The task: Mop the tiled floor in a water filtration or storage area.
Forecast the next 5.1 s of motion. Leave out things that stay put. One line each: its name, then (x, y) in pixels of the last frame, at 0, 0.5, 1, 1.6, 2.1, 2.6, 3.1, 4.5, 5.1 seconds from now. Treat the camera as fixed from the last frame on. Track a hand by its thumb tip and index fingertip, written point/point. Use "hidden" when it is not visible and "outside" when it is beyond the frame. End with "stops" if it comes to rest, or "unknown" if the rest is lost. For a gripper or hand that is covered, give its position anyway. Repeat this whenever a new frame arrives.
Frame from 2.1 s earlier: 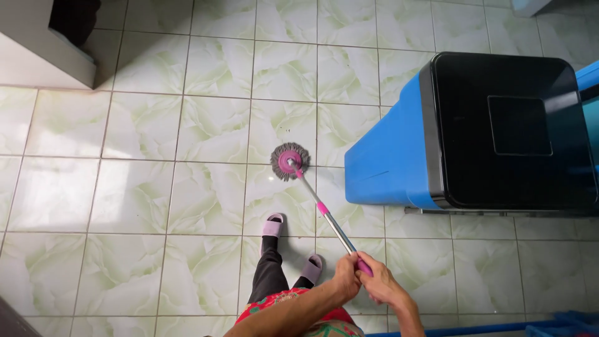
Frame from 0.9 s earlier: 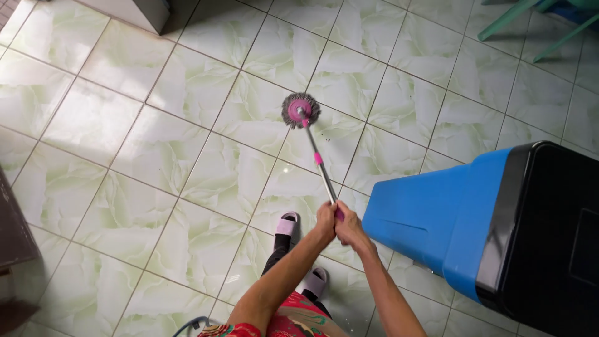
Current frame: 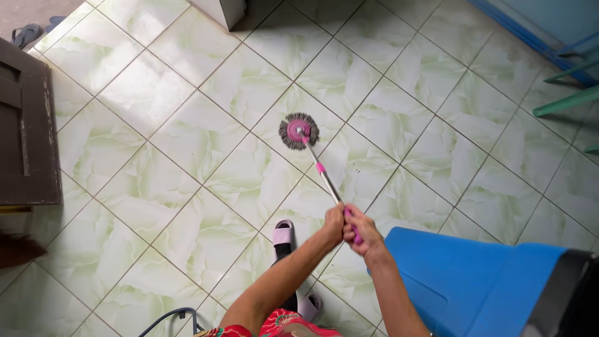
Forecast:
pink spin mop with metal handle: (320, 168) (315, 147) (324, 168) (294, 132) (265, 90) (241, 62) (260, 113) (173, 69) (206, 95)
left hand: (341, 203)/(344, 212) (335, 197)/(340, 204) (354, 209)/(365, 218) (320, 166)/(327, 174) (293, 122)/(300, 128) (266, 94)/(272, 100) (290, 141)/(300, 148) (214, 94)/(223, 99) (249, 116)/(261, 117)
right hand: (346, 215)/(343, 204) (340, 200)/(337, 192) (364, 218)/(357, 207) (332, 172)/(326, 168) (300, 121)/(296, 119) (269, 91)/(265, 88) (295, 138)/(290, 138) (213, 90)/(208, 89) (254, 108)/(250, 108)

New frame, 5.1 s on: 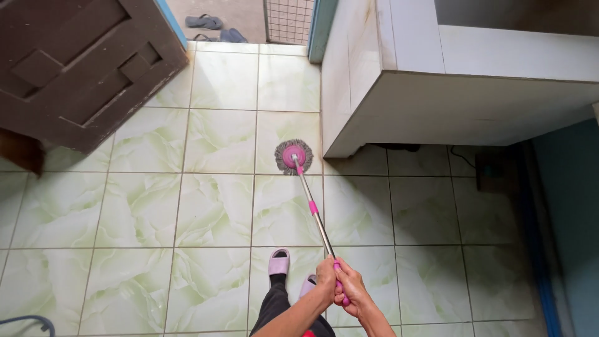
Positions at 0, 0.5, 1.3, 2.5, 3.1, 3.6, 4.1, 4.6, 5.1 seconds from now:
pink spin mop with metal handle: (313, 207) (310, 179) (323, 97) (326, 125) (326, 104) (328, 146) (308, 122) (296, 66) (301, 106)
left hand: (328, 252)/(336, 262) (323, 216)/(325, 219) (332, 135)/(333, 139) (338, 162)/(339, 165) (338, 141)/(332, 140) (347, 185)/(349, 182) (326, 157)/(327, 160) (312, 106)/(311, 108) (316, 148)/(312, 145)
right hand: (336, 264)/(334, 253) (327, 225)/(324, 219) (337, 137)/(333, 132) (344, 167)/(339, 162) (343, 141)/(340, 136) (357, 187)/(351, 185) (330, 160)/(326, 156) (315, 100)/(311, 98) (321, 145)/(320, 140)

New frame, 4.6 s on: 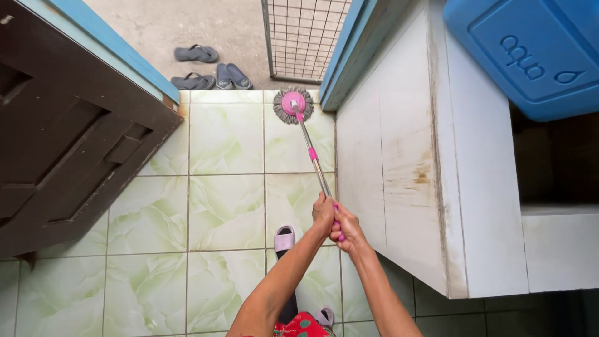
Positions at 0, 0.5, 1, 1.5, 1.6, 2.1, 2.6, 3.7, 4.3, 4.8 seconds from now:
pink spin mop with metal handle: (312, 154) (317, 206) (313, 269) (280, 155) (279, 142) (273, 180) (265, 261) (246, 128) (210, 232) (212, 164)
left hand: (329, 200)/(328, 197) (333, 255)/(327, 243) (342, 312)/(342, 310) (305, 197)/(293, 190) (302, 183)/(289, 175) (297, 224)/(286, 214) (297, 302)/(285, 287) (266, 166)/(259, 159) (235, 272)/(230, 260) (232, 201)/(234, 195)
right hand: (334, 209)/(329, 200) (340, 270)/(339, 258) (345, 334)/(337, 321) (303, 210)/(302, 196) (300, 197)/(301, 182) (292, 241)/(289, 224) (294, 325)/(288, 307) (254, 177)/(252, 171) (227, 294)/(225, 280) (225, 217)/(234, 201)

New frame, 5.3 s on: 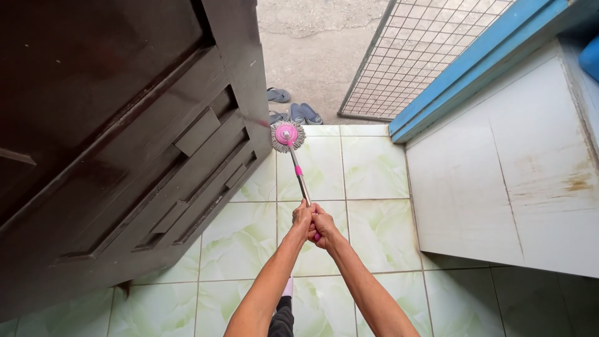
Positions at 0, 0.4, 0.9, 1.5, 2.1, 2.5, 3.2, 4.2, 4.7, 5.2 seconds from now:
pink spin mop with metal handle: (299, 171) (294, 228) (277, 331) (254, 285) (241, 327) (225, 311) outside (317, 287) outside outside
left hand: (313, 204)/(307, 199) (310, 263)/(300, 254) outside (277, 315)/(277, 307) outside outside/(231, 332) outside outside unknown
right hand: (309, 213)/(305, 205) (309, 283)/(308, 267) outside outside outside outside outside (294, 331)/(296, 325) outside outside

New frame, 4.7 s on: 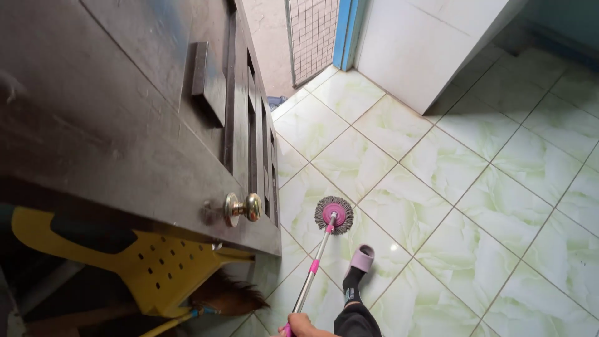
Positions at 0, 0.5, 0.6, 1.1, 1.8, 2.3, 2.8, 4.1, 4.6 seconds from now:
pink spin mop with metal handle: (314, 266) (319, 244) (319, 233) (337, 164) (373, 125) (390, 81) (429, 88) (421, 64) (411, 94)
right hand: (292, 313)/(288, 317) (303, 292)/(301, 295) (304, 277)/(302, 280) (342, 204)/(342, 204) (369, 158)/(375, 157) (396, 103)/(396, 103) (439, 119)/(437, 117) (452, 87)/(449, 86) (448, 121)/(439, 119)

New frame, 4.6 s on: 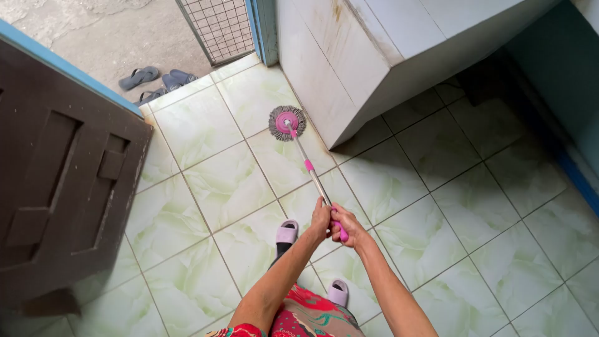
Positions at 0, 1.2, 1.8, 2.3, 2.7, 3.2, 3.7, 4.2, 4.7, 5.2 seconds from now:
pink spin mop with metal handle: (308, 165) (256, 206) (242, 219) (235, 259) (222, 232) (199, 150) (207, 168) (195, 254) (161, 223) (155, 154)
left hand: (329, 208)/(322, 195) (281, 230)/(286, 233) (273, 251)/(266, 241) (278, 279)/(268, 272) (259, 252)/(254, 246) (232, 165)/(233, 169) (237, 193)/(230, 192) (235, 269)/(231, 267) (201, 236)/(198, 235) (189, 173)/(187, 174)
right hand: (332, 211)/(329, 203) (283, 241)/(280, 237) (268, 267)/(265, 253) (274, 302)/(265, 288) (257, 270)/(251, 258) (225, 176)/(222, 167) (230, 209)/(227, 195) (229, 296)/(223, 279) (198, 258)/(191, 246) (176, 186)/(173, 180)

